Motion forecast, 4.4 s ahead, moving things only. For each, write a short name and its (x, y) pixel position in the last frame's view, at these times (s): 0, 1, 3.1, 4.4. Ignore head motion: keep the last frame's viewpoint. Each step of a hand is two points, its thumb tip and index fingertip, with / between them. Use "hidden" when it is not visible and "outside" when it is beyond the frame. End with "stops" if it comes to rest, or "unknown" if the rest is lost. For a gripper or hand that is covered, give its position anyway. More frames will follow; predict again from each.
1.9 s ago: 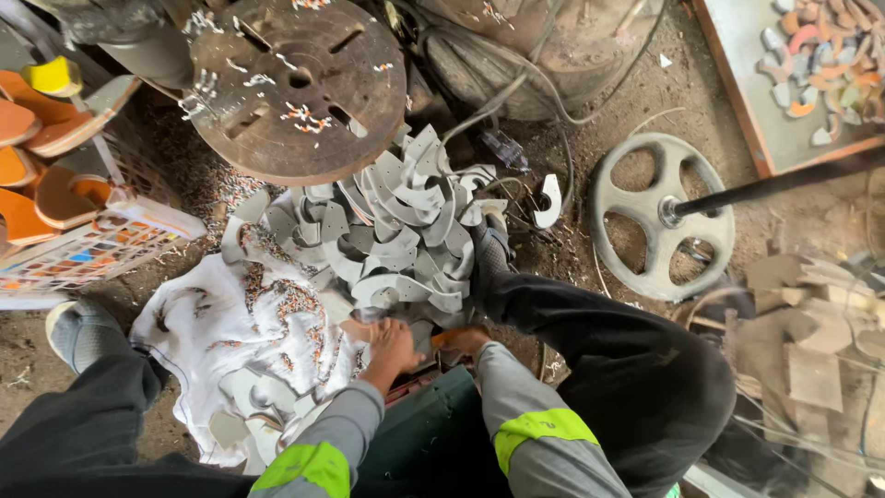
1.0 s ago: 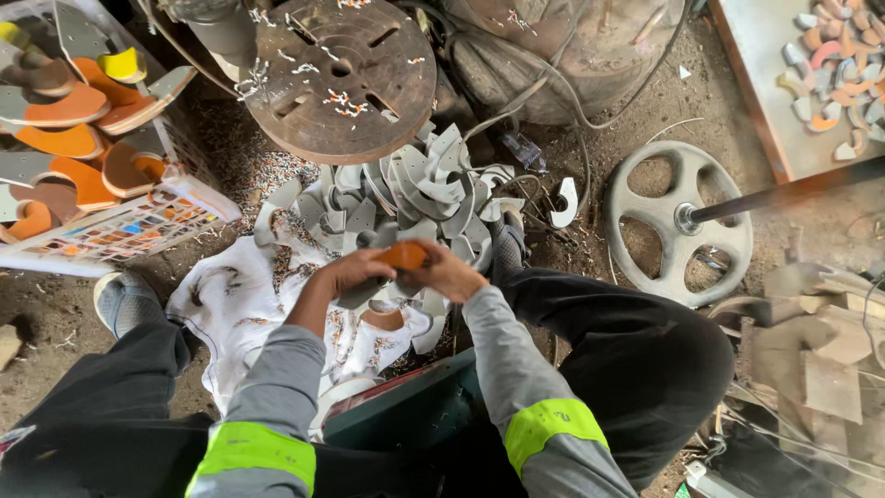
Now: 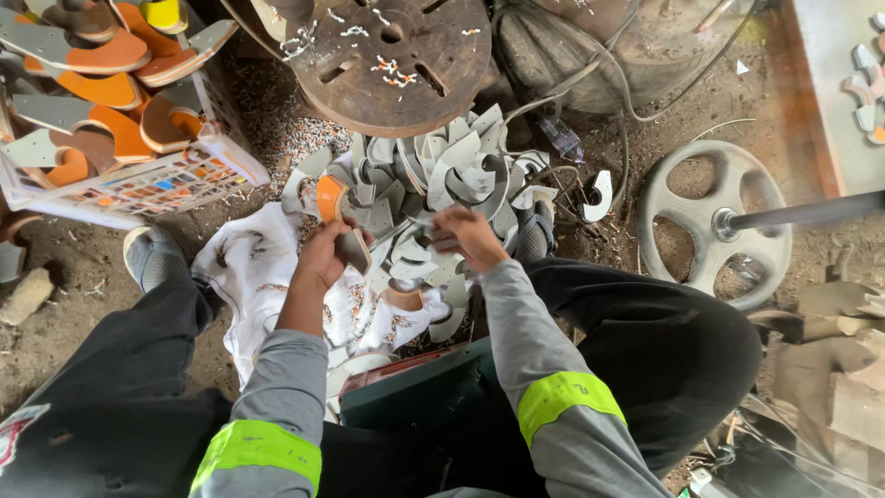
orange and grey curved piece: (339, 219) (373, 286) (358, 274) (324, 125)
left hand: (347, 230)/(356, 222) (396, 291)/(405, 281) (375, 261)/(368, 272) (318, 108)/(324, 124)
right hand: (441, 223)/(434, 222) (452, 268)/(454, 260) outside outside

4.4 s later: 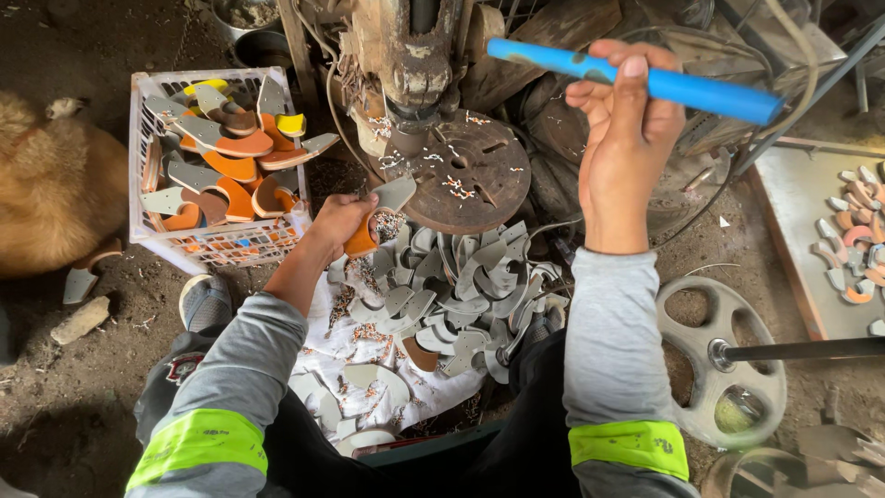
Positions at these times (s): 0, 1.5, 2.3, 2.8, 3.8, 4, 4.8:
orange and grey curved piece: (378, 212) (387, 215) (396, 204) (395, 205) (396, 207) (397, 207) (389, 197)
blue drill press lever handle: (633, 80) (522, 166) (620, 108) (619, 126) (625, 104) (667, 44) (655, 91)
left hand: (376, 199)/(377, 211) (378, 201)/(379, 215) (387, 204)/(390, 212) (388, 204)/(393, 212) (388, 204)/(389, 215) (389, 201)/(391, 206) (386, 194)/(390, 197)
right hand: (636, 62)/(622, 57) (555, 196)/(541, 195) (639, 96)/(619, 106) (643, 117)/(619, 129) (647, 119)/(638, 107) (666, 35)/(657, 30) (657, 88)/(651, 76)

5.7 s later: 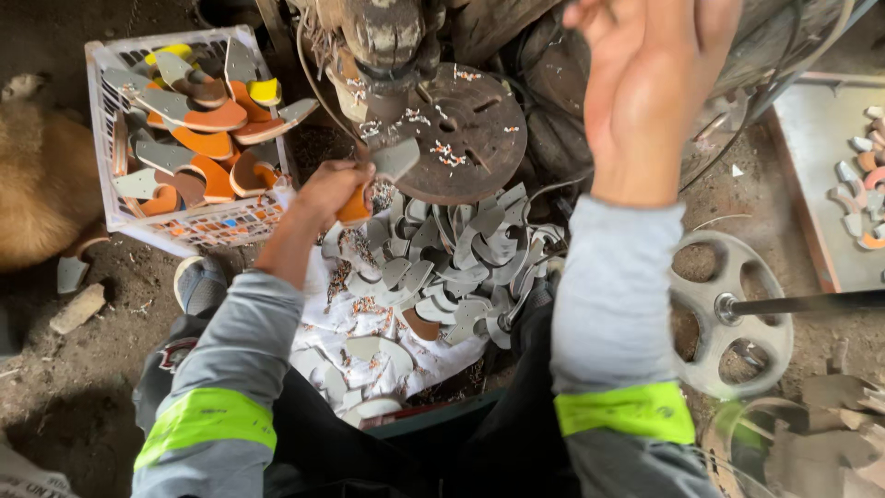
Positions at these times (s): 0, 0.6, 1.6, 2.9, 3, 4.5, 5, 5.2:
orange and grey curved piece: (376, 176) (420, 310) stops
blue drill press lever handle: (578, 106) (699, 67) (628, 35) outside outside (657, 51) (668, 19) (662, 21)
grey curved piece: hidden hidden (360, 315) (359, 175) (359, 175) (368, 173) (383, 160) (384, 158)
left hand: (369, 170)/(373, 179) (380, 306)/(377, 306) (362, 310)/(373, 299) (354, 167)/(357, 181) (353, 168)/(356, 181) (359, 170)/(358, 187) (375, 157)/(379, 167) (375, 159)/(380, 171)
right hand: outside (616, 49)/(616, 44) (619, 36)/(618, 17) outside (673, 2)/outside (679, 60)/(651, 77) (661, 32)/(663, 16) (653, 35)/(661, 18)

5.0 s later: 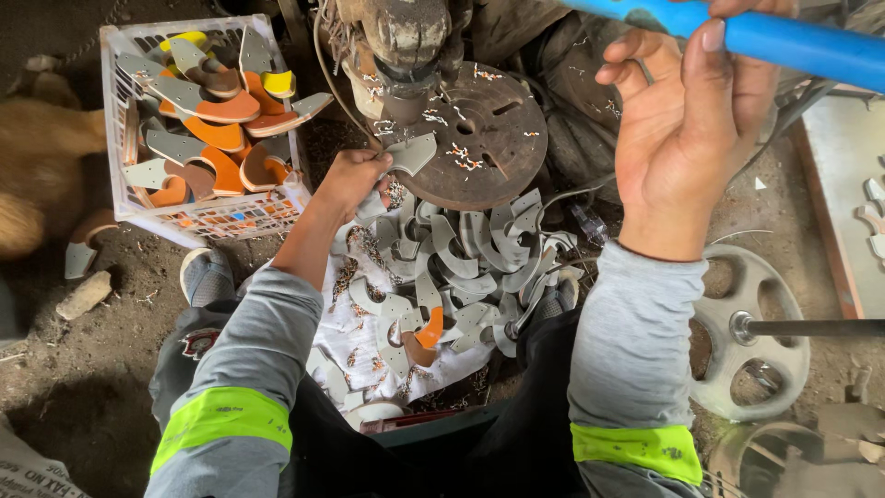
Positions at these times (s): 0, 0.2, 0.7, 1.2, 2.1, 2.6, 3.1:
blue drill press lever handle: (719, 28) (713, 29) (672, 60) (550, 121) (706, 13) (693, 48) (550, 119)
left hand: (391, 157)/(395, 166) (392, 158)/(396, 171) (392, 156)/(396, 169) (392, 151)/(392, 169) (386, 148)/(394, 158) (387, 147)/(393, 158) (391, 140)/(396, 146)
right hand: (711, 42)/(714, 24) (703, 44)/(712, 26) (675, 74)/(687, 69) (596, 173)/(576, 184) (731, 36)/outside (716, 65)/(717, 51) (606, 183)/(580, 182)

